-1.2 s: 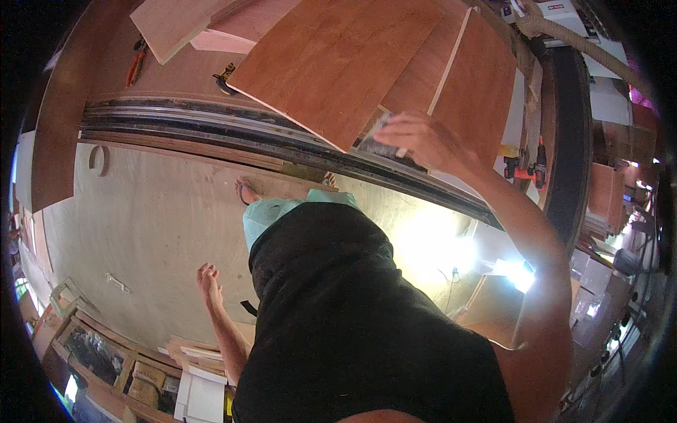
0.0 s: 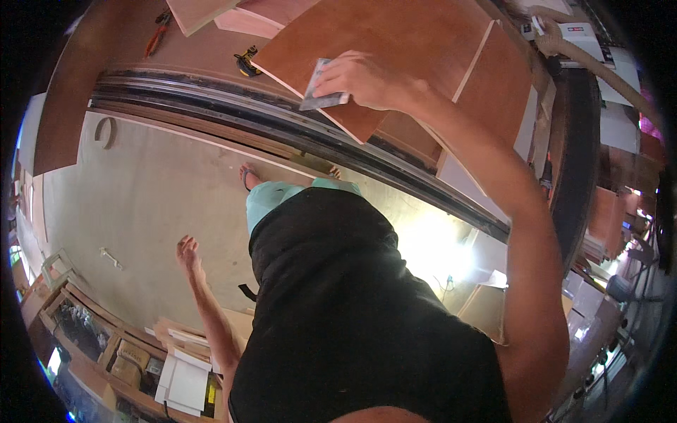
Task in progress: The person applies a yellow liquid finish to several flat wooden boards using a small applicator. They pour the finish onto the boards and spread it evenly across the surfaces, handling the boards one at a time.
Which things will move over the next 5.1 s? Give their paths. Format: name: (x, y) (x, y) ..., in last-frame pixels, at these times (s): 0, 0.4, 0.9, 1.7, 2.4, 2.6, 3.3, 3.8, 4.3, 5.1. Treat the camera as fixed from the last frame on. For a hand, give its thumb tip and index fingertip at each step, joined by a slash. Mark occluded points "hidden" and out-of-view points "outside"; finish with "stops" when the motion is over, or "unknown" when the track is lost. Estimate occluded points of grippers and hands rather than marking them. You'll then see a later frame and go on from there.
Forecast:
flat metal scraper applicator: (320, 88) (406, 105) (374, 142) (409, 109) outside (346, 20) (345, 10) (497, 144) (498, 165) (494, 205)
reddish-brown finished plywood board: (365, 48) (365, 48) (365, 48) (365, 48) (365, 48) (365, 48) (365, 48) (404, 28) (436, 21) (397, 14)
left hand: (192, 241)/(189, 234) (214, 256)/(213, 251) (199, 234)/(199, 230) (186, 252)/(189, 249) (197, 254)/(198, 250) (196, 262)/(197, 258) (267, 100)/(283, 93) (347, 87)/(354, 79) (395, 59)/(400, 62) outside
right hand: (333, 87)/(312, 90) (424, 107)/(403, 103) (389, 140)/(374, 122) (409, 116)/(417, 109) outside (357, 35)/(357, 36) (357, 31)/(351, 4) (495, 153)/(500, 147) (497, 174)/(498, 167) (497, 212)/(492, 208)

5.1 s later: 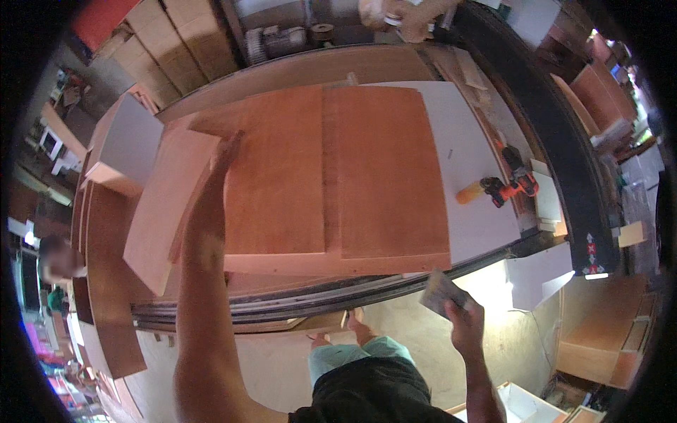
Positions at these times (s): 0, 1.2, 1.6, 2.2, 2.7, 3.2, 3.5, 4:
flat metal scraper applicator: (441, 294) (425, 303) (298, 329) (183, 308) (224, 320) (183, 301) (180, 304) (172, 300)
reddish-brown finished plywood board: (275, 169) (269, 182) stops
stack of pale unfinished plywood boards: (167, 201) (167, 201) (179, 201) (191, 209) (191, 219) (178, 217) stops
left hand: (235, 135)/(228, 137) (171, 249)/(164, 247) (130, 231)/(123, 233) (139, 246)/(140, 252) (158, 278)/(156, 278) (150, 267)/(153, 271) (155, 265)/(157, 267) (153, 264)/(155, 265)
right hand: (446, 301)/(444, 295) (436, 297)/(425, 270) (300, 327)/(294, 302) (186, 309)/(186, 302) (223, 319)/(226, 308) (186, 301)/(187, 287) (183, 305)/(185, 287) (171, 303)/(175, 286)

